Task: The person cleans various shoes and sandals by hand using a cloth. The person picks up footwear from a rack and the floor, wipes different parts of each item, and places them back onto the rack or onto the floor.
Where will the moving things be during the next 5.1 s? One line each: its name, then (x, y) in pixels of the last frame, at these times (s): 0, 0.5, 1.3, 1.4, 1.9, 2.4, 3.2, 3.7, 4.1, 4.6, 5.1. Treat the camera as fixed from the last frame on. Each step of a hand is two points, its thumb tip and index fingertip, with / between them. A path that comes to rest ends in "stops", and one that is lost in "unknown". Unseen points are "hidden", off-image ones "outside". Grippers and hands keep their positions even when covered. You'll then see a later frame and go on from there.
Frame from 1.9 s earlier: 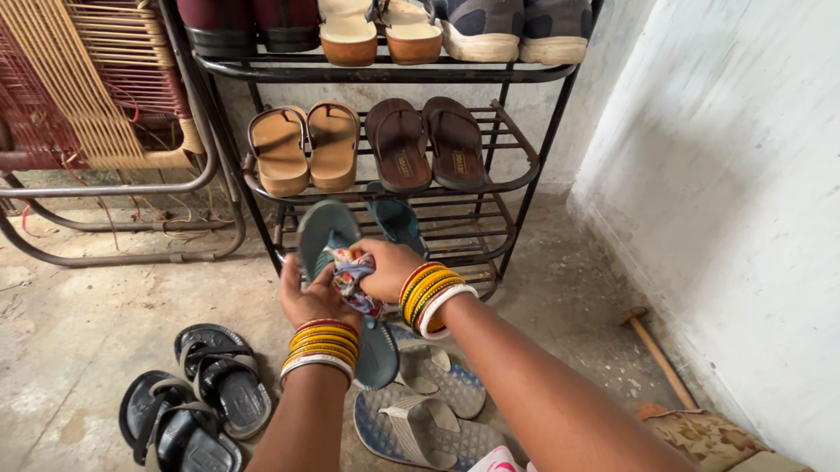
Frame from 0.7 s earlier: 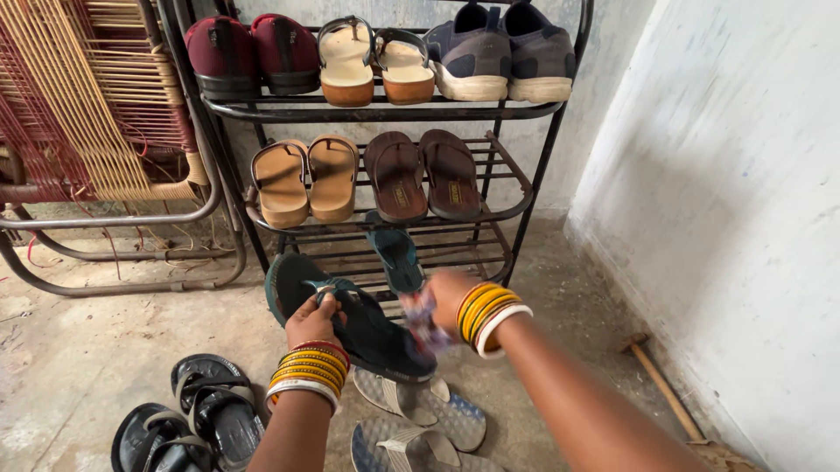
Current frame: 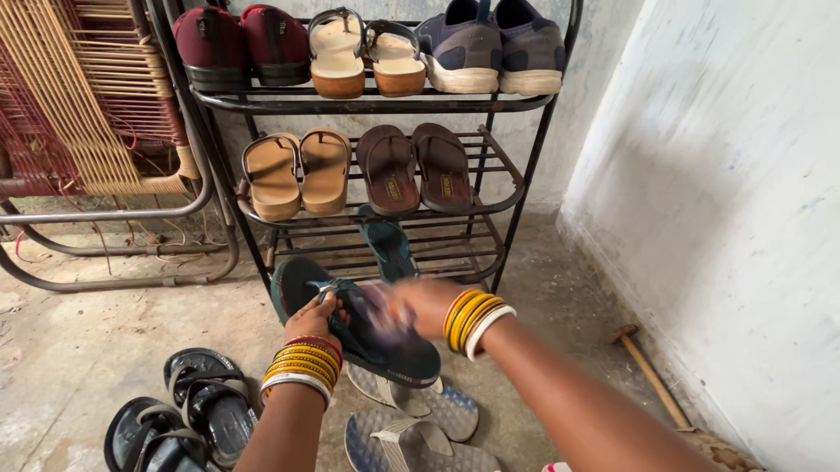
dark teal flip-flop: (356, 324) (358, 334) (356, 345) (356, 344) (354, 348) (354, 353) (345, 348) (335, 336) (331, 329) (324, 326) (359, 339)
red and blue patterned cloth: (383, 315) (409, 361) (379, 312) (437, 360) (411, 317) (390, 289) (430, 360) (400, 354) (416, 365) (410, 341) (381, 345)
left hand: (332, 293)/(334, 289) (306, 283)/(355, 297) (335, 297)/(346, 301) (334, 296)/(344, 302) (334, 299)/(346, 305) (336, 298)/(346, 304) (317, 296)/(329, 302) (274, 280)/(325, 297) (264, 282)/(314, 291) (289, 278)/(315, 289) (321, 289)/(318, 303)
right hand: (405, 316)/(395, 308) (405, 332)/(393, 330) (395, 294)/(381, 281) (417, 319)/(400, 319) (412, 304)/(396, 301) (403, 281)/(386, 274) (412, 323)/(399, 322) (392, 329)/(375, 329) (401, 340)/(391, 342) (408, 339)/(395, 323) (380, 326)/(367, 320)

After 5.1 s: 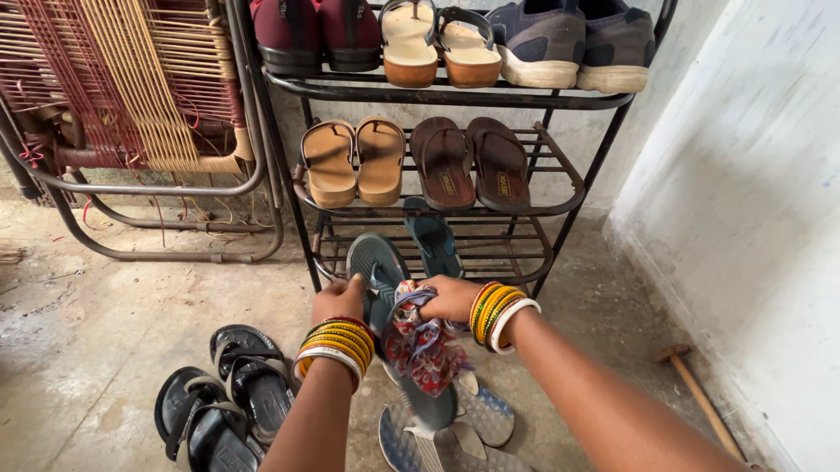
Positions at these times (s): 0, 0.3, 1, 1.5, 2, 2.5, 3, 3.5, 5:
dark teal flip-flop: (398, 330) (403, 315) (341, 314) (326, 331) (320, 316) (322, 333) (332, 331) (342, 321) (374, 309)
red and blue patterned cloth: (420, 338) (420, 330) (422, 250) (407, 262) (381, 230) (364, 227) (392, 241) (370, 308) (395, 272)
left hand: (364, 277)/(358, 290) (360, 282)/(364, 311) (344, 278)/(354, 275) (372, 294)/(363, 303) (382, 311)/(370, 317) (376, 305)/(360, 311) (355, 291)/(356, 309) (306, 281)/(343, 295) (358, 268)/(363, 276)
right hand: (420, 319)/(407, 312) (420, 307)/(410, 300) (435, 249)/(433, 228) (421, 271)/(410, 248) (414, 261)/(393, 240) (415, 266)/(388, 248) (424, 266)/(400, 249) (411, 306)/(387, 299) (402, 280)/(402, 255)

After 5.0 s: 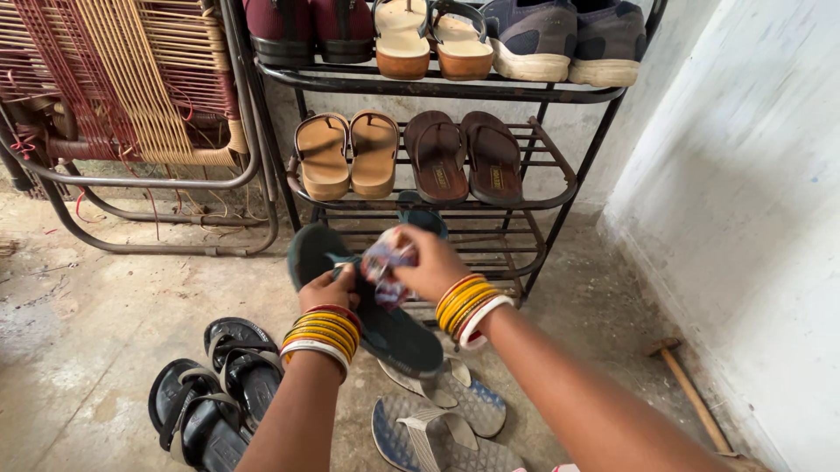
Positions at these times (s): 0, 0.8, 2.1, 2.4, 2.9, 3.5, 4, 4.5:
dark teal flip-flop: (366, 304) (362, 333) (370, 342) (369, 339) (370, 338) (362, 333) (368, 333) (377, 335)
red and blue patterned cloth: (387, 267) (412, 347) (418, 332) (381, 208) (371, 264) (421, 359) (425, 298) (424, 341)
left hand: (351, 263)/(355, 272) (306, 265)/(351, 295) (356, 284)/(362, 292) (358, 284)/(364, 291) (356, 283)/(362, 291) (309, 264)/(354, 293) (347, 278)/(353, 289) (355, 275)/(360, 286)
right hand: (394, 275)/(393, 250) (400, 329)/(386, 324) (427, 313)/(416, 309) (418, 256)/(396, 232) (416, 288)/(397, 278) (422, 330)/(398, 327) (432, 284)/(411, 274) (430, 320)/(413, 312)

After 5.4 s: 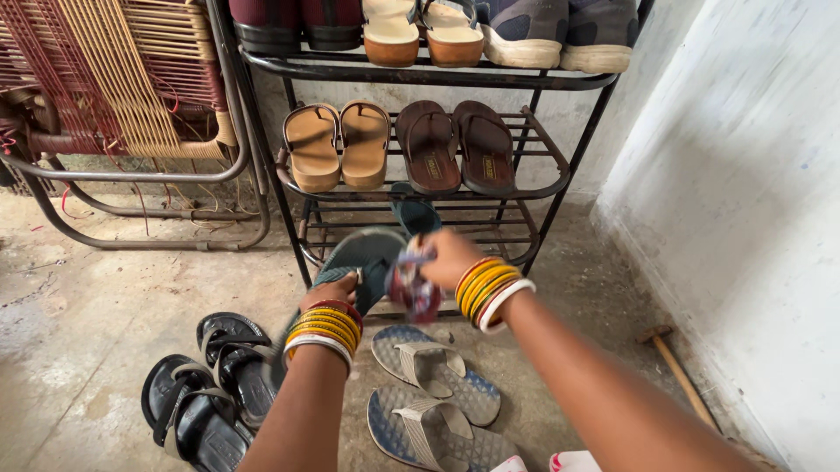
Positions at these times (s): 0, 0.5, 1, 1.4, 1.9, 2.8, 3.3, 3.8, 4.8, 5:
dark teal flip-flop: (341, 308) (301, 290) (296, 322) (288, 324) (295, 322) (332, 310) (358, 303) (366, 324) (358, 305) (355, 298)
red and blue patterned cloth: (415, 283) (393, 282) (394, 251) (396, 286) (405, 270) (412, 329) (385, 309) (401, 257) (383, 259) (392, 313)
left hand: (357, 274)/(357, 279) (365, 296)/(354, 286) (348, 287)/(336, 292) (346, 288)/(334, 293) (346, 288)/(337, 293) (342, 271)/(345, 284) (365, 267)/(362, 284) (364, 261)/(365, 273) (321, 266)/(327, 276) (320, 263)/(328, 272)
right hand: (418, 266)/(415, 259) (425, 277)/(408, 268) (415, 247)/(400, 233) (419, 272)/(399, 265) (419, 263)/(401, 256) (418, 310)/(394, 296) (397, 285)/(392, 283) (413, 236)/(413, 227) (409, 271)/(393, 255) (419, 312)/(399, 305)

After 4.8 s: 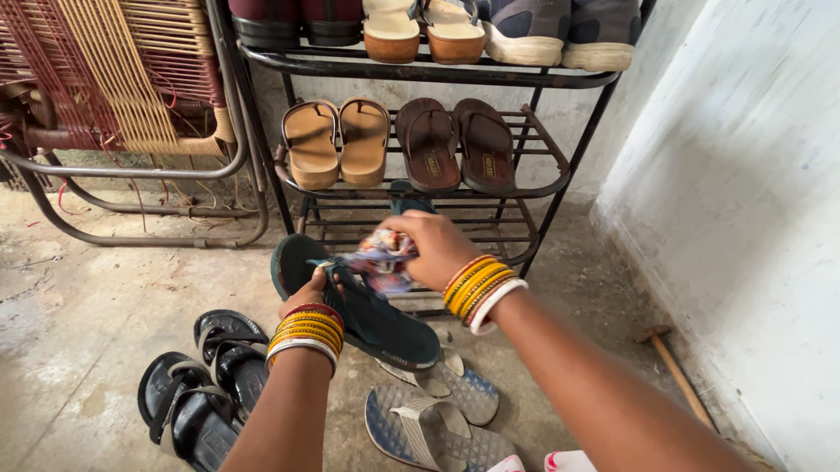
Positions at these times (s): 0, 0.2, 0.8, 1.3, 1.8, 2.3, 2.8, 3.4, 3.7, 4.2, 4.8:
dark teal flip-flop: (357, 305) (354, 298) (355, 301) (356, 307) (352, 307) (358, 321) (358, 320) (354, 322) (364, 312) (358, 286) (293, 316)
red and blue patterned cloth: (382, 260) (391, 314) (396, 322) (374, 304) (419, 330) (412, 309) (443, 343) (415, 331) (383, 313) (375, 299) (364, 281)
left hand: (319, 266)/(326, 276) (318, 263)/(326, 272) (297, 255)/(336, 266) (296, 249)/(347, 263) (324, 260)/(337, 270) (328, 259)/(334, 273) (329, 260)/(333, 273) (334, 263)/(340, 275) (349, 258)/(351, 270) (329, 254)/(350, 276) (329, 282)/(330, 289)
right hand: (408, 272)/(392, 255) (418, 313)/(398, 306) (416, 316)/(395, 311) (401, 309)/(378, 298) (427, 298)/(402, 292) (418, 293)/(404, 291) (434, 301)/(416, 297) (421, 302)/(400, 289) (393, 285)/(388, 281) (386, 277)/(378, 270) (399, 278)/(380, 264)

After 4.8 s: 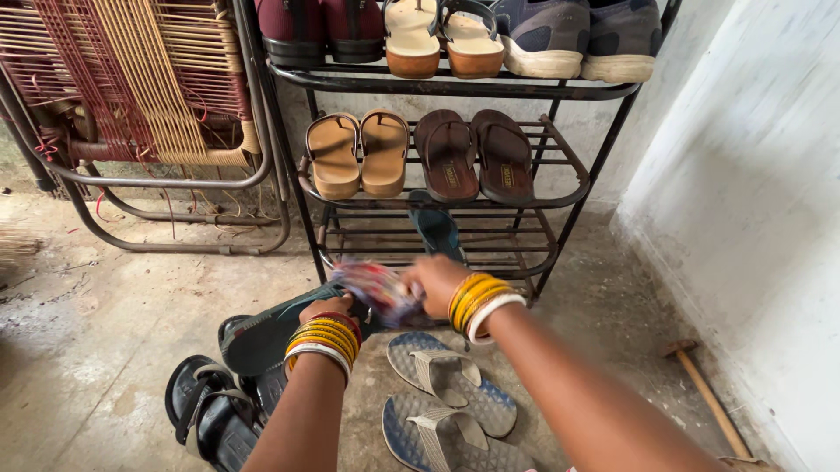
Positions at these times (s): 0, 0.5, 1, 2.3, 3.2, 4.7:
dark teal flip-flop: (308, 324) (317, 331) (335, 318) (333, 311) (381, 295) (369, 304)
red and blue patterned cloth: (379, 291) (406, 294) (413, 301) (367, 273) (401, 301) (417, 292)
left hand: (344, 291)/(345, 298) (341, 290)/(345, 289) (326, 293)/(333, 286) (297, 274)/(338, 285) (349, 259)/(358, 265) (344, 267)/(345, 272)
right hand: (413, 288)/(395, 274) (442, 297)/(414, 293) (430, 282)/(409, 275) (390, 284)/(366, 269) (397, 278)/(393, 279) (432, 287)/(419, 272)

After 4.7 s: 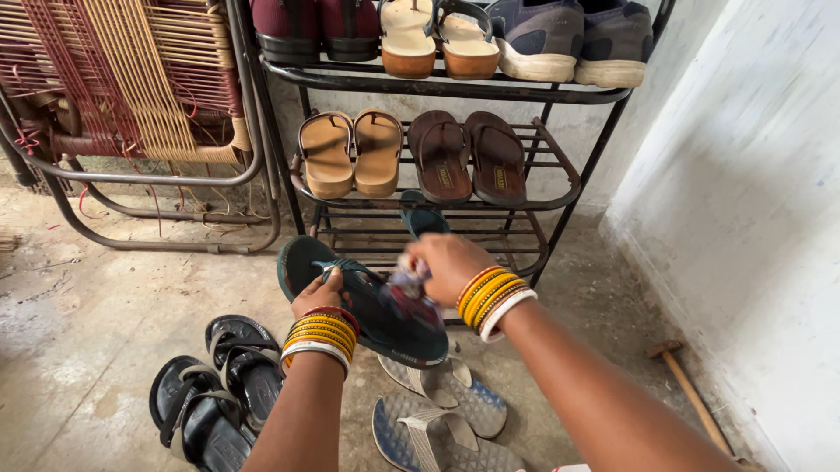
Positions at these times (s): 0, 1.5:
red and blue patterned cloth: (411, 294) (396, 267)
right hand: (426, 289)/(413, 273) (412, 266)/(399, 250)

